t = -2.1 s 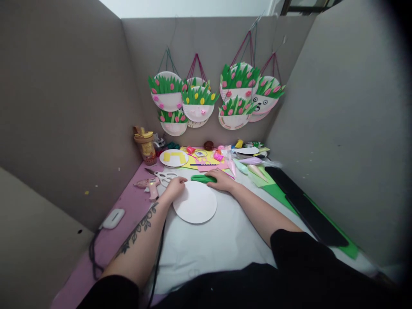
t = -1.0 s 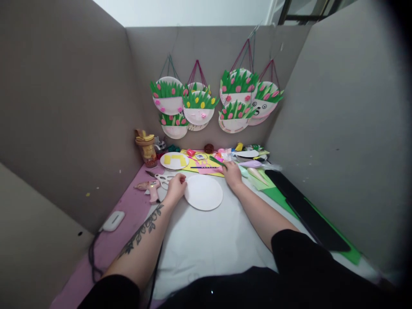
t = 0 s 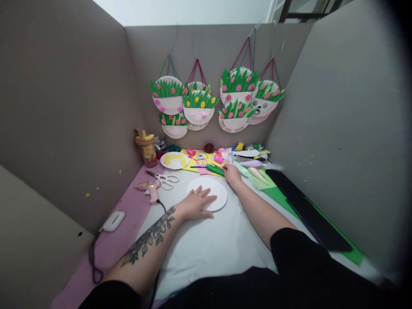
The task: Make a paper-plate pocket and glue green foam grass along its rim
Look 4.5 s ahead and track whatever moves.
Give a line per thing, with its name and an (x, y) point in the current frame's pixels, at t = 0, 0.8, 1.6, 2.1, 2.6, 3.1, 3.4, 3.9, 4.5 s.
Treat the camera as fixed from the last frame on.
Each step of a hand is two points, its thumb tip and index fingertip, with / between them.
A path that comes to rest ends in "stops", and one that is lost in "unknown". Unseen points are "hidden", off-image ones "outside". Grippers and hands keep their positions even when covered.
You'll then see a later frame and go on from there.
white paper-plate pocket: (209, 193) (199, 198) stops
green foam grass blade: hidden (190, 180) (139, 165) (147, 174) (187, 182) (193, 187) (195, 185) (188, 179) (189, 179)
pink hot glue gun: (151, 189) (151, 189) (153, 188) (165, 178) (226, 178) (211, 180) (213, 180) (213, 188) (211, 190)
left hand: (213, 219)/(217, 199) (196, 177)/(195, 179) (139, 161)/(136, 170) (144, 171)/(144, 172) (186, 176)/(182, 182) (195, 180)/(194, 178) (196, 182)/(192, 186) (189, 178)/(186, 181) (190, 178)/(187, 182)
right hand: (225, 168)/(221, 168) (200, 184)/(197, 181) (151, 196)/(157, 194) (147, 184)/(156, 175) (212, 189)/(214, 190) (199, 194)/(201, 193) (202, 191)/(204, 192) (205, 197)/(206, 193) (205, 199)/(199, 187)

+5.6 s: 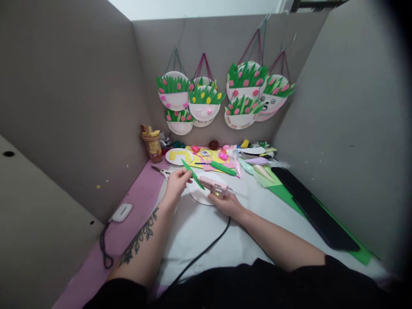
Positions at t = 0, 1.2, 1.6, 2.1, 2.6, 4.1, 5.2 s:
white paper-plate pocket: (205, 191) (205, 191) (205, 191) (205, 191) (205, 191) (210, 188) (209, 173)
green foam grass blade: (193, 174) (184, 170) (182, 169) (182, 169) (209, 179) (191, 177) (183, 166)
pink hot glue gun: (215, 186) (215, 188) (214, 188) (214, 188) (237, 183) hidden (242, 170)
left hand: (192, 172)/(191, 177) (183, 166)/(182, 172) (181, 166)/(180, 170) (179, 165)/(178, 170) (206, 183)/(207, 186) (189, 173)/(186, 175) (181, 165)/(182, 165)
right hand: (209, 195)/(203, 186) (209, 196)/(202, 179) (209, 196)/(202, 181) (208, 196)/(201, 181) (222, 187)/(223, 177) unknown

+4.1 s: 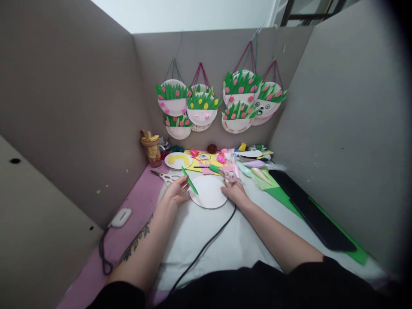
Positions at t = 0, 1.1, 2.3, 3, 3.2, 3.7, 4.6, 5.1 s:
white paper-plate pocket: (209, 191) (208, 177) (208, 177) (208, 177) (209, 177) (209, 175) (211, 176) (207, 182)
green foam grass blade: (190, 181) (182, 170) (192, 173) (192, 172) (193, 172) (196, 168) (196, 172) (192, 178)
left hand: (188, 177)/(185, 179) (180, 169)/(181, 169) (190, 176)/(192, 177) (191, 176)/(191, 179) (191, 175)/(187, 177) (200, 181)/(190, 172) (193, 182)/(197, 183) (188, 174)/(186, 168)

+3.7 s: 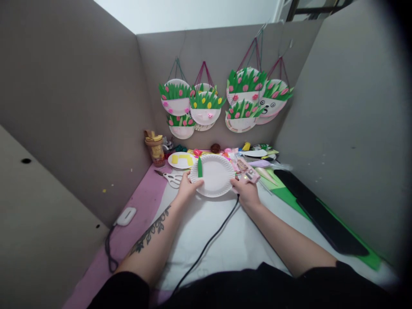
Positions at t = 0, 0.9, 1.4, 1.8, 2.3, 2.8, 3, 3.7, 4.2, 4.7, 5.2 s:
white paper-plate pocket: (213, 175) (216, 176) (212, 182) (209, 185) (213, 184) (215, 190) stops
green foam grass blade: (200, 167) (200, 171) (197, 178) (193, 181) (199, 176) (202, 183) stops
pink hot glue gun: (248, 173) (250, 172) (245, 171) (242, 172) (239, 174) (237, 177) (242, 174) (244, 173) (263, 155) (261, 162) (266, 160)
yellow and brown straw bottle: (156, 149) (156, 149) (156, 149) (156, 149) (156, 149) (156, 149) (155, 146) (159, 138) (231, 179) (228, 179) (228, 189)
left hand: (204, 181)/(194, 172) (197, 182)/(201, 183) (192, 173)/(190, 168) (188, 170)/(188, 172) (193, 180)/(193, 182) (173, 168)/(165, 163) (168, 158)/(149, 154) (170, 147)/(150, 140) (217, 201)/(211, 172) (213, 200)/(209, 173) (221, 216)/(220, 183)

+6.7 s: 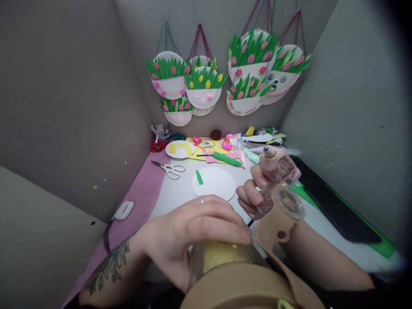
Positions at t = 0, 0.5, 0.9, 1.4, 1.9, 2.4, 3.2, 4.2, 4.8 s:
pink hot glue gun: (279, 167) (276, 168) (274, 169) (274, 169) (317, 144) (307, 159) (257, 150) (247, 159) (249, 158)
yellow and brown straw bottle: hidden hidden hidden hidden (230, 224) (217, 185) (207, 170) (138, 150) (141, 147)
right hand: (277, 199)/(263, 188) (274, 202)/(263, 190) (276, 200)/(261, 189) (284, 180)/(257, 190) (282, 169)/(286, 153) (261, 169)/(267, 147) (244, 156)/(239, 159) (236, 163)/(236, 165) (237, 160)/(237, 163)

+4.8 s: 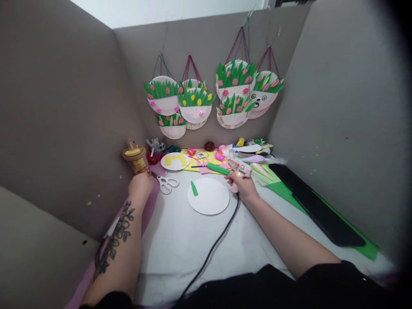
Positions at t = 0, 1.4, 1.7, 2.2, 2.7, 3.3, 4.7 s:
green foam grass blade: hidden hidden hidden (202, 160) (197, 174) (189, 180) (190, 182)
pink hot glue gun: (240, 169) (259, 169) (259, 167) (249, 170) (217, 176) (214, 189) (213, 192)
left hand: (152, 178)/(150, 181) (221, 168)/(223, 169) (221, 169)/(223, 171) (205, 159)/(202, 161) (202, 176)/(197, 179) (192, 174)/(190, 175) (192, 175)/(191, 177)
right hand: (229, 171)/(229, 174) (247, 167)/(248, 169) (247, 167)/(247, 169) (238, 170)/(237, 173) (204, 184)/(208, 179) (205, 198)/(204, 193) (206, 201)/(203, 190)

